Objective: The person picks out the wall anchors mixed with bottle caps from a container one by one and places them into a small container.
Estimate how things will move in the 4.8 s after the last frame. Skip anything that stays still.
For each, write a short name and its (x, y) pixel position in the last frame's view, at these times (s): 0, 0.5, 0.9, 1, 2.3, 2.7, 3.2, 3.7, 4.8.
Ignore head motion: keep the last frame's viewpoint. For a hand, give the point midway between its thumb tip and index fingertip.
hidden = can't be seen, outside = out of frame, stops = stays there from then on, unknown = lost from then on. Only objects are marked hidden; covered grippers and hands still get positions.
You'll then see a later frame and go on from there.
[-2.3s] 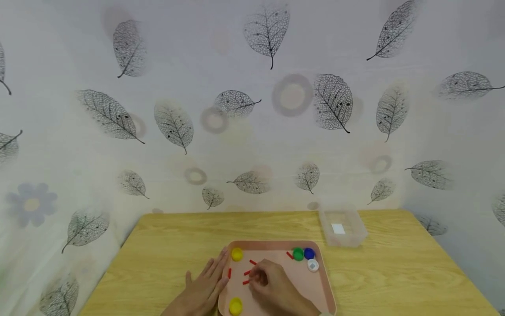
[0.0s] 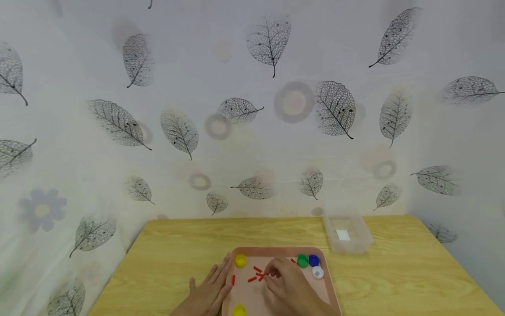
red wall anchor: (260, 275) (268, 265) (276, 256) (279, 254) (316, 224) (330, 220) (341, 220) (346, 222) (344, 227)
right hand: (263, 278) (273, 267) (281, 260) (283, 259) (322, 229) (336, 226) (346, 226) (351, 227) (349, 232)

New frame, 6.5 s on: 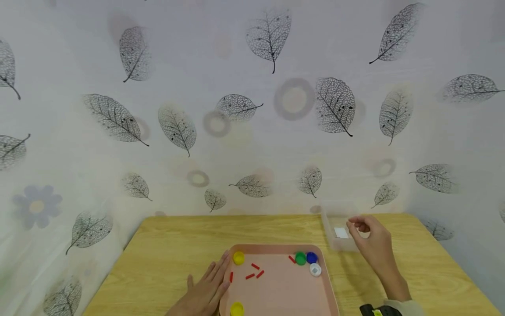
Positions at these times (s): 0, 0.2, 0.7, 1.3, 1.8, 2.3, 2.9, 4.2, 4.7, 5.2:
right hand: (350, 225) (348, 224) (336, 224) (314, 232) (297, 240) (280, 253) (265, 263) (263, 275) stops

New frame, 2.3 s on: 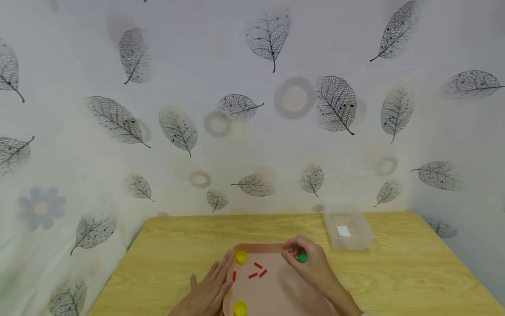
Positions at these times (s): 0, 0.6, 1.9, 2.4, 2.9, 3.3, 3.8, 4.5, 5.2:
red wall anchor: (263, 273) (263, 273) (262, 275) (261, 276) (262, 274) (264, 271) (268, 265) (279, 257) (298, 237)
right hand: (282, 252) (267, 262) (266, 275) (266, 277) (266, 276) (269, 274) (274, 270) (285, 259) (303, 242)

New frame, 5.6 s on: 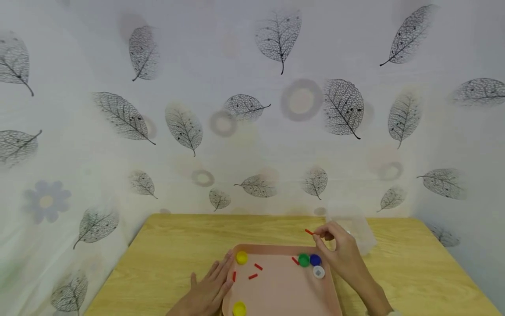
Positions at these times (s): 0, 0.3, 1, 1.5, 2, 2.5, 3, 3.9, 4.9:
red wall anchor: (309, 233) (318, 227) (341, 225) (350, 227) (350, 229) (349, 231) hidden hidden hidden
right hand: (314, 237) (324, 233) (346, 231) (355, 233) (356, 235) (354, 237) (354, 236) (355, 231) (314, 245)

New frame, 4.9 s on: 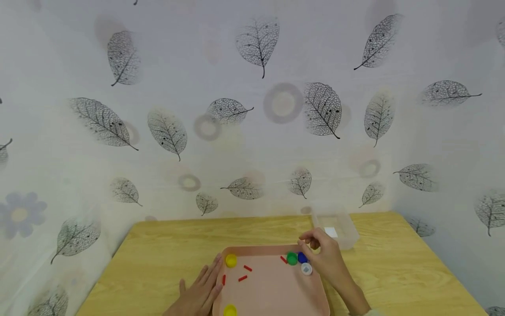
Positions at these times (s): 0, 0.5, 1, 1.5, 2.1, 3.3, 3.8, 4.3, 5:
red wall anchor: (283, 260) (283, 260) (283, 260) (280, 263) (277, 261) (285, 244) (293, 238) (306, 229) (319, 228)
right hand: (300, 242) (285, 258) (283, 263) (284, 264) (281, 264) (290, 251) (297, 244) (310, 234) (323, 233)

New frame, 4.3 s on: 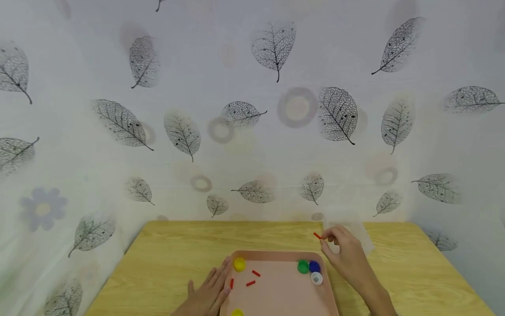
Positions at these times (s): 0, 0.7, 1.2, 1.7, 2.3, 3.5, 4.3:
red wall anchor: (317, 236) (331, 235) (343, 232) (348, 233) (347, 233) hidden hidden
right hand: (322, 242) (335, 241) (347, 238) (352, 239) (352, 239) (351, 239) (348, 234)

